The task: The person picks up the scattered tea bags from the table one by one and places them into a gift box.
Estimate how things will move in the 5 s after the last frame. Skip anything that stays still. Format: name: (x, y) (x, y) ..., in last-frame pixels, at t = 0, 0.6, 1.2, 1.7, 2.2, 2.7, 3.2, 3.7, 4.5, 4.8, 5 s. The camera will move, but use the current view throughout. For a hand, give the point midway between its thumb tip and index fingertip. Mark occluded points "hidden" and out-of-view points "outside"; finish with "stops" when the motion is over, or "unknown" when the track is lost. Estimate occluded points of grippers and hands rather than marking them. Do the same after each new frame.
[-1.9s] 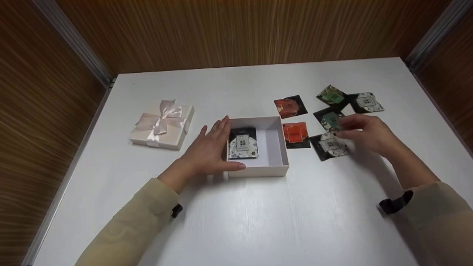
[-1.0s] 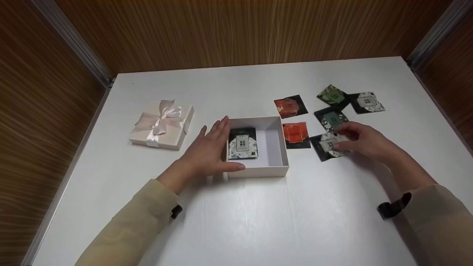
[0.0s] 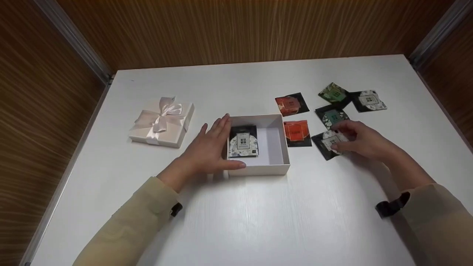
black and white tea bag: (330, 143) (330, 144) (329, 143) (330, 142) (331, 142) (327, 125) (312, 116) (270, 119) (247, 134) (244, 137) (244, 138)
right hand: (334, 135) (333, 136) (333, 134) (335, 133) (335, 130) (338, 124) (317, 110) (277, 118) (253, 132) (249, 136) (249, 137)

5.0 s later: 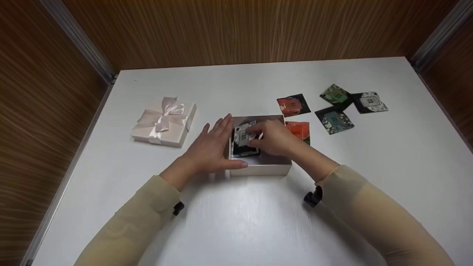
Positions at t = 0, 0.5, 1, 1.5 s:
right hand: (250, 138) (250, 138) (251, 138) (272, 114)

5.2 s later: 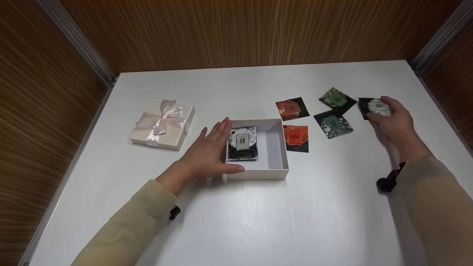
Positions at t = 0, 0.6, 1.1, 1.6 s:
black and white tea bag: (375, 108) (382, 107) (390, 95) (359, 86)
right hand: (380, 102) (388, 100) (395, 91) (363, 84)

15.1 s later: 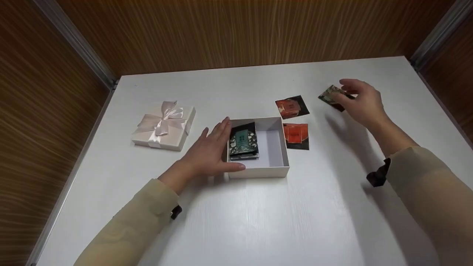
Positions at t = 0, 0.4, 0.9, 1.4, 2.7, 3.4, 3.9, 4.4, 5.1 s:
black and green tea bag: (333, 98) (333, 98) (337, 98) (336, 98) (330, 103) (330, 103) (336, 108) (336, 114) (343, 108)
right hand: (338, 86) (351, 91) (347, 97) (343, 101) (343, 108) (344, 106) (347, 104) (347, 111) (354, 101)

